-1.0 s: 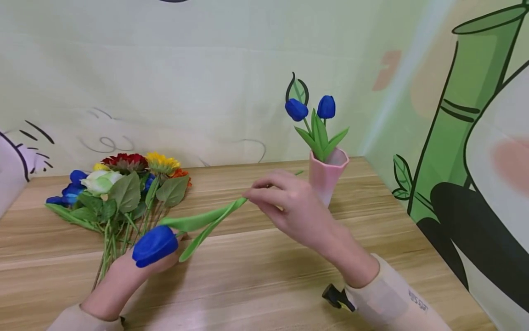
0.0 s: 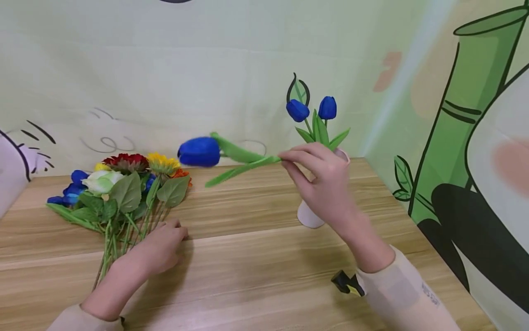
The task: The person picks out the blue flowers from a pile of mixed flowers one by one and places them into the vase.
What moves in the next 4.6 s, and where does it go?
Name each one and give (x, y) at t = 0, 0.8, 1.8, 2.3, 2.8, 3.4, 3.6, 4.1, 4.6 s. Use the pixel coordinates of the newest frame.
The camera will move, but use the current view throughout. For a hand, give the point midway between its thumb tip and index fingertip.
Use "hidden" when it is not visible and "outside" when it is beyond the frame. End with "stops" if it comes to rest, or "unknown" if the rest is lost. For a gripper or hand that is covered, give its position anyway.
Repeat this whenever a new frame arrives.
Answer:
blue tulip: (250, 160) (303, 120) (299, 129) (306, 133) (310, 132) (314, 134) (314, 137) stops
right hand: (277, 160) (307, 143) (303, 150) (305, 152) (307, 151) (309, 149) (309, 152) (309, 158) (309, 159)

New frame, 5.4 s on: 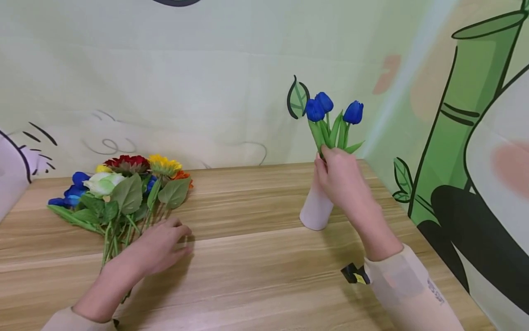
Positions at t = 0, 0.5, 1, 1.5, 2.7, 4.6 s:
left hand: (196, 237) (195, 235) (195, 230) (193, 226) (126, 191) unknown
right hand: (311, 159) (306, 152) (271, 193) (267, 210) (272, 212) (275, 214)

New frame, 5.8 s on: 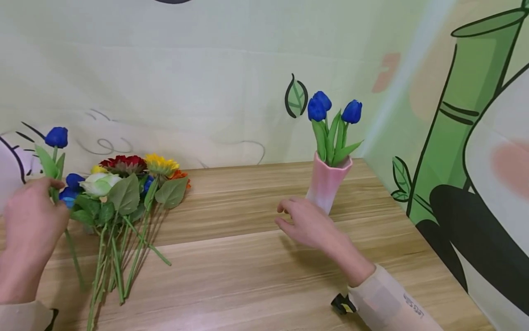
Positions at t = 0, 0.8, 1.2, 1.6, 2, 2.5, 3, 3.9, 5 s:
blue tulip: (53, 168) (81, 157) (99, 154) (131, 159) (165, 167) (207, 172) (227, 176) (238, 181) (248, 174)
left hand: (70, 193) (80, 178) (102, 174) (134, 178) (167, 186) (207, 190) (227, 194) (236, 193) (231, 195)
right hand: (274, 213) (273, 213) (273, 213) (272, 214) (268, 214) (253, 220) (236, 224) (236, 222) (250, 209)

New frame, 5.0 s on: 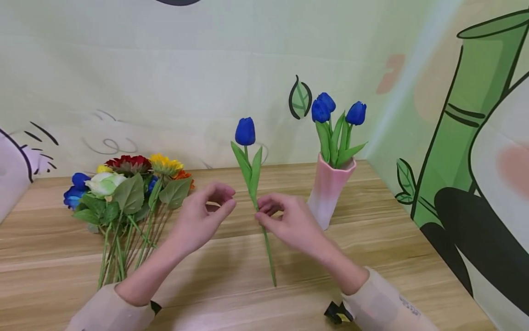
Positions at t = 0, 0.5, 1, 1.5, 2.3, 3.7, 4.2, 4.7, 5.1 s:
blue tulip: (251, 175) (247, 177) (228, 190) (219, 206) (222, 203) (301, 111) (304, 119) (305, 121) (312, 129)
left hand: (234, 196) (218, 198) (212, 204) (213, 207) (213, 207) (210, 212) (210, 212) unknown
right hand: (253, 209) (259, 200) (261, 195) (260, 190) (264, 181) (310, 142) (312, 150) stops

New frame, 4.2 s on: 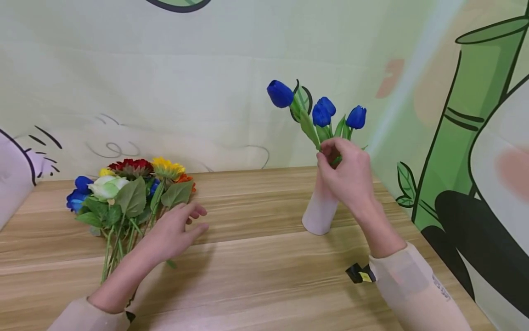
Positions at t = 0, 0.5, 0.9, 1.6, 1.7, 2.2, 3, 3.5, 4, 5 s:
blue tulip: (305, 122) (306, 125) (313, 132) (317, 135) (318, 137) (319, 139) (321, 143) stops
right hand: (313, 153) (311, 155) (314, 155) (317, 156) (318, 157) (316, 156) (318, 158) (318, 148) (290, 174) (276, 214)

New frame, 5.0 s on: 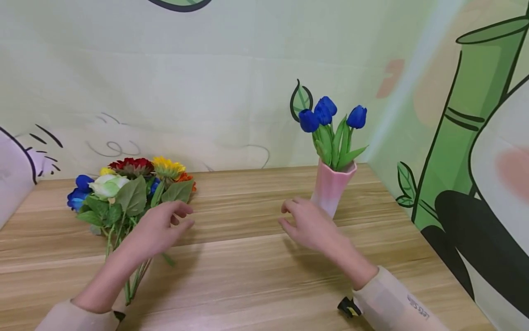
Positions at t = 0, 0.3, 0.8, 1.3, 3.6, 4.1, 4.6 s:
white rose: (109, 200) (109, 200) (109, 200) (109, 198) hidden (46, 213) (46, 213)
left hand: (198, 212) (180, 203) (138, 202) (119, 221) unknown

